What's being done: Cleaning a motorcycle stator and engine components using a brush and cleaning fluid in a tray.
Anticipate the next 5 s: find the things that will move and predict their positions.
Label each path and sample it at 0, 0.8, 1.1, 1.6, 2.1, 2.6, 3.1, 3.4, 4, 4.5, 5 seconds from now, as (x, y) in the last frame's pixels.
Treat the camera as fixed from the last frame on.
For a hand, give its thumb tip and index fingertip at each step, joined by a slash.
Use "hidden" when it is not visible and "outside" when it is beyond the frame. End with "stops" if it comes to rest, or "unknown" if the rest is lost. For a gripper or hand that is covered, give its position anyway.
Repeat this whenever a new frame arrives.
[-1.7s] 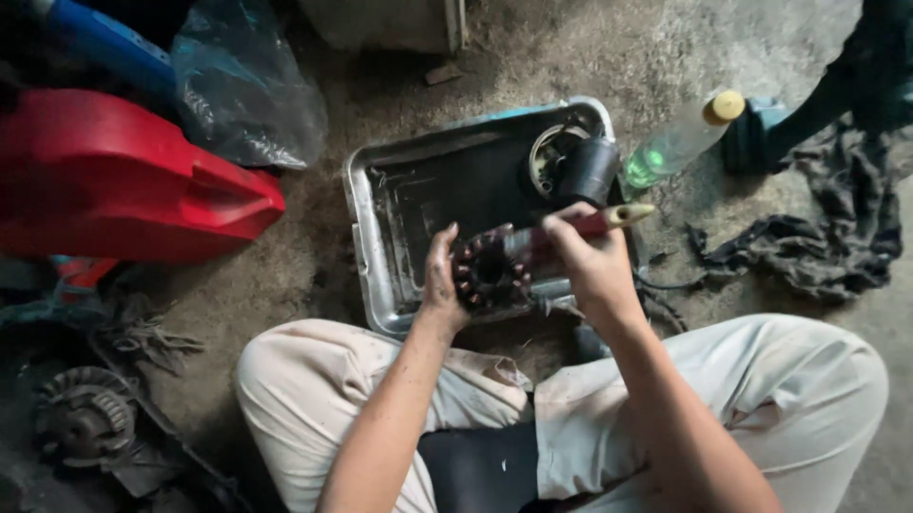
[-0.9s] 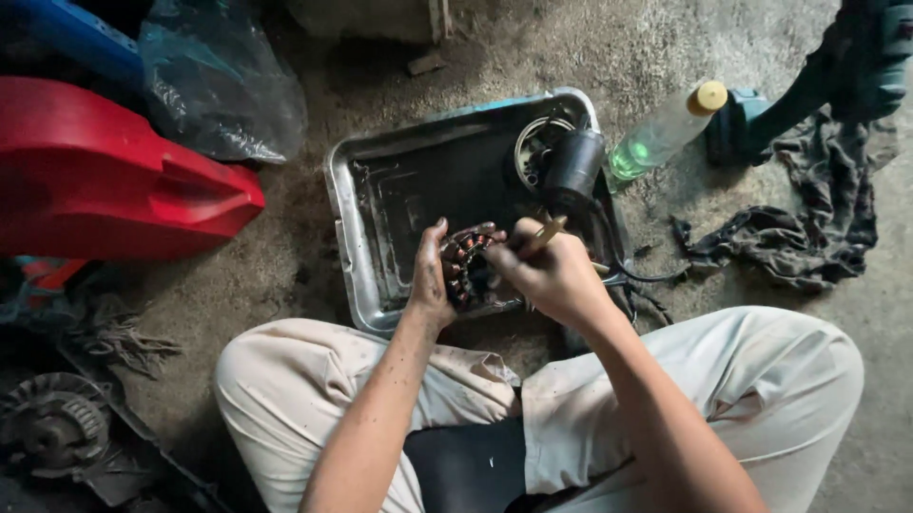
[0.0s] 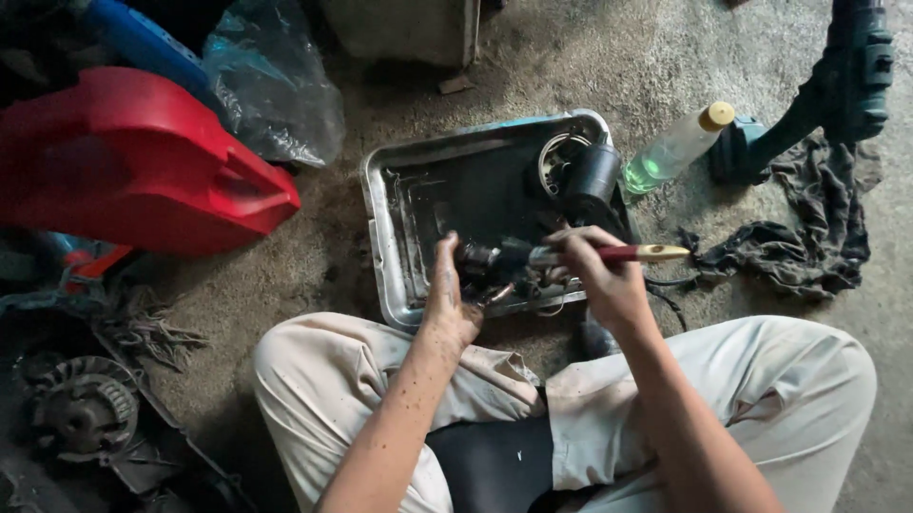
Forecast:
round stator with copper coils and attached wiring: (479, 271) (509, 270) (504, 267) (501, 268) (504, 282) (499, 281) (497, 281) (501, 274) (496, 274) (508, 278) (499, 276)
paintbrush with red and cream handle: (592, 255) (587, 229) (590, 230) (580, 274) (568, 251) (562, 251) (559, 257) (579, 238) (545, 264) (565, 246) (611, 224)
left hand: (448, 233)/(476, 239) (482, 239)/(506, 249) (474, 232)/(491, 242) (473, 238)/(501, 236) (469, 235)/(519, 247) (456, 229)/(513, 244) (455, 227)/(510, 242) (457, 226)/(508, 240) (458, 226)/(505, 241) (472, 230)/(516, 247) (460, 221)/(512, 241)
right hand: (564, 242)/(550, 245) (589, 208)/(566, 216) (594, 211)/(565, 216) (535, 272)/(543, 261) (525, 273)/(529, 262) (515, 279)/(521, 268) (519, 279)/(527, 277) (536, 259)/(548, 266) (518, 266)/(520, 255) (521, 265)/(525, 265) (585, 216)/(587, 218)

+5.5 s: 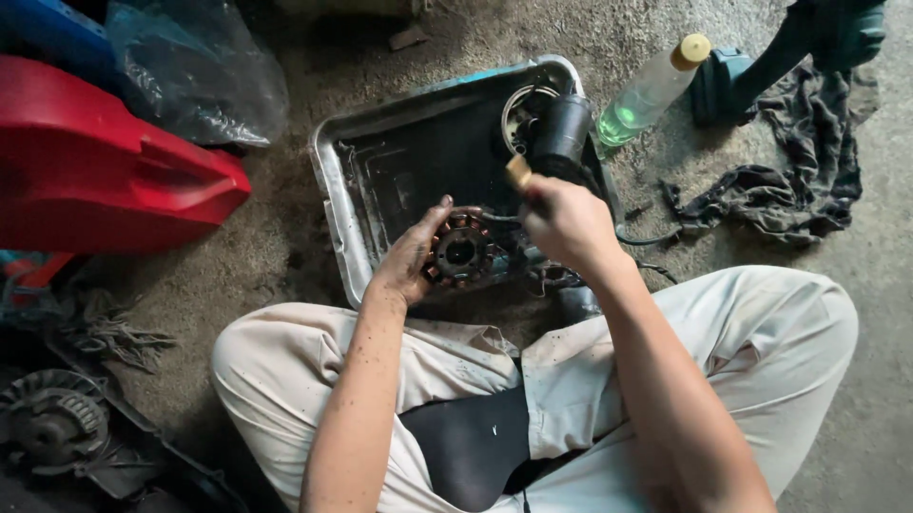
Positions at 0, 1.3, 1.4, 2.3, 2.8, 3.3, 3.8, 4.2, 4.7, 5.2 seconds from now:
round stator with copper coils and attached wiring: (459, 251) (442, 240) stops
paintbrush with red and cream handle: (534, 197) (710, 183) (717, 180) (497, 203) (549, 202) (543, 206) (507, 232) (500, 235) (521, 213) (513, 216)
left hand: (442, 196)/(478, 213) (532, 230)/(507, 220) (529, 241)/(520, 233) (466, 254)/(468, 221) (473, 254)/(480, 214) (471, 252)/(477, 218) (466, 258)/(474, 217) (462, 230)/(469, 218) (470, 232)/(467, 219) (463, 227)/(462, 218)
right hand: (530, 201)/(534, 186) (692, 154)/(678, 160) (703, 151)/(687, 159) (490, 201)/(489, 182) (521, 208)/(524, 200) (523, 202)/(527, 196) (496, 240)/(494, 223) (493, 244)/(489, 228) (508, 218)/(509, 205) (500, 226)/(496, 221)

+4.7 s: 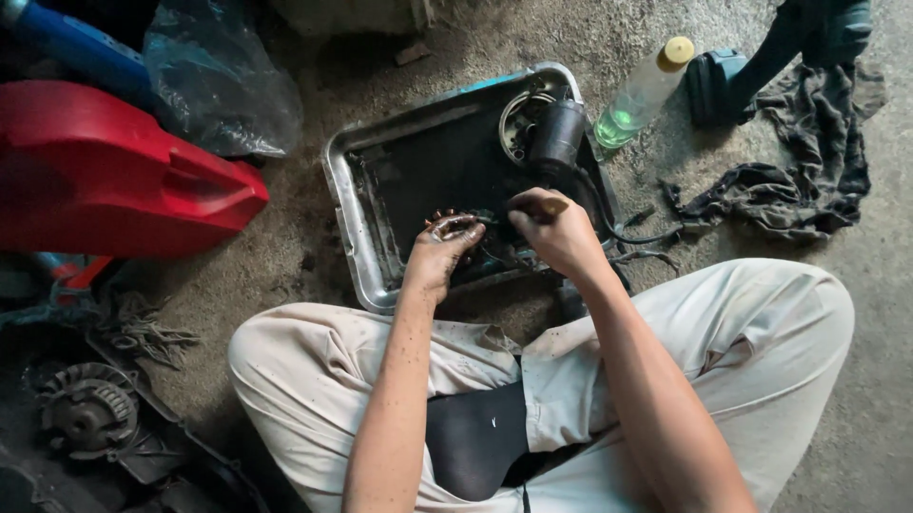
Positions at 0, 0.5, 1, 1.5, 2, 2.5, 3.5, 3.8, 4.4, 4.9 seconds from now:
paintbrush with red and cream handle: (526, 211) (519, 213) (518, 207) (536, 204) (527, 210) (539, 202) (551, 199) stops
left hand: (479, 231)/(476, 219) (471, 226)/(471, 217) (473, 249)/(482, 225) (459, 238)/(465, 218) (456, 238)/(463, 220) (457, 233)/(463, 223) (463, 226)/(466, 216) stops
right hand: (513, 215)/(515, 203) (506, 223)/(503, 219) (511, 206)/(512, 193) (518, 202)/(524, 204) (506, 213)/(513, 214) (516, 202)/(522, 204) (528, 198)/(534, 199) (514, 207)/(520, 204) (522, 204)/(529, 203) (522, 209)/(527, 206)

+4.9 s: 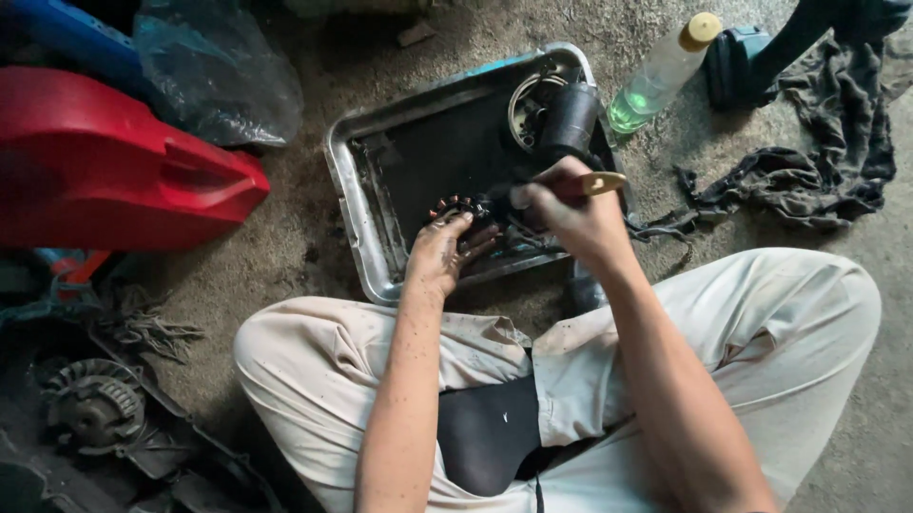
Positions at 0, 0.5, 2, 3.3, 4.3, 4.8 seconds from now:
left hand: (467, 214)/(473, 205) (475, 216)/(474, 210) (493, 228)/(493, 212) (497, 230)/(497, 220) (473, 228)/(481, 210) (479, 226)/(483, 206)
right hand: (526, 197)/(532, 195) (547, 179)/(556, 174) (522, 195)/(529, 189) (518, 200)/(531, 192) (535, 193)/(544, 188) (542, 183)/(550, 180)

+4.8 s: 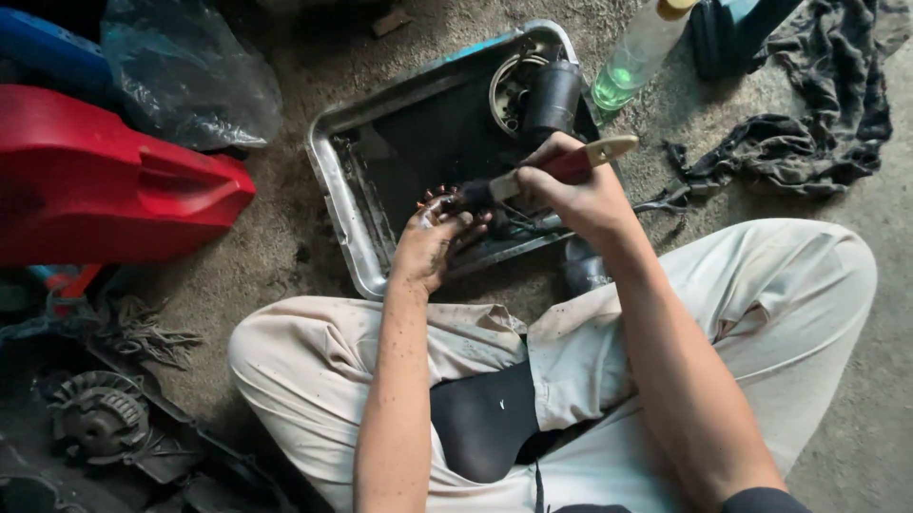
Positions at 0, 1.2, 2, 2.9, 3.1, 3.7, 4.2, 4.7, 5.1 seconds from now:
round stator with copper coils and attached wiring: (447, 212) (452, 212) (455, 219) (475, 221) (475, 221) (448, 224) (432, 223) stops
paintbrush with red and cream handle: (545, 172) (534, 170) (529, 180) (620, 117) (622, 119) (614, 178) (601, 206) (559, 178) (521, 213)
left hand: (465, 222)/(468, 202) (455, 229)/(467, 217) (452, 221)/(453, 207) (475, 173)/(465, 169) (415, 213)/(406, 200) (480, 242)/(453, 163) (470, 240)/(434, 170) (463, 239)/(440, 170) (462, 221)/(472, 191)
right hand: (522, 175)/(530, 172) (514, 171)/(520, 172) (503, 192)/(514, 189) (604, 110)/(602, 103) (603, 115)/(599, 111) (640, 167)/(636, 156) (632, 203)/(639, 193) (549, 183)/(558, 167) (510, 209)/(513, 210)

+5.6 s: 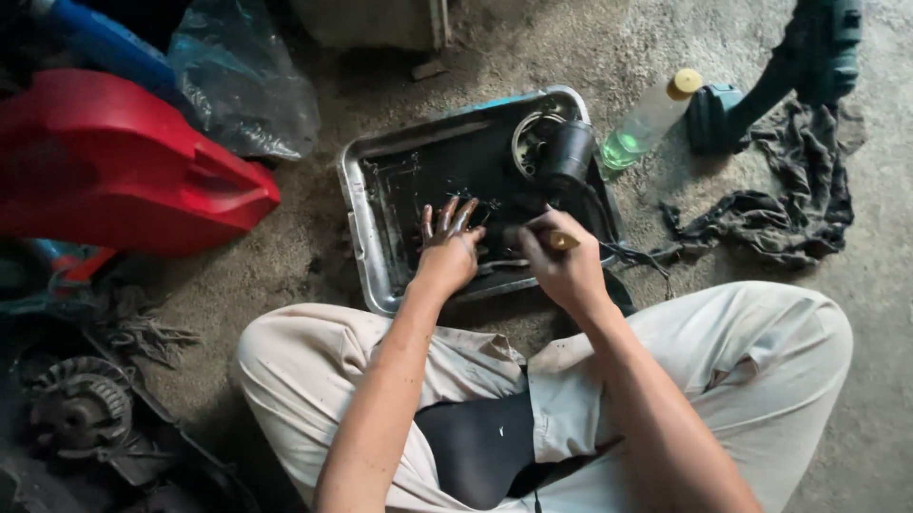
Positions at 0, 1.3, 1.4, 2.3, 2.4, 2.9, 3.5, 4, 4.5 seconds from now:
paintbrush with red and cream handle: (538, 239) (541, 244) (556, 236) (549, 232) (561, 228) (559, 232) stops
left hand: (477, 250)/(484, 236) (478, 252)/(485, 234) (481, 255)/(485, 237) (476, 247)/(491, 222) (481, 251)/(492, 232) (485, 247)/(487, 236) (486, 239)/(483, 232) (488, 235)/(483, 232) (441, 201)/(445, 207)
right hand: (524, 228)/(534, 224) (527, 239)/(532, 240) (527, 230)/(534, 232) (539, 226)/(541, 228) (545, 221)/(547, 224) (539, 229)/(546, 229) (544, 232)/(556, 232) (546, 229)/(553, 228) (537, 229)/(543, 224)

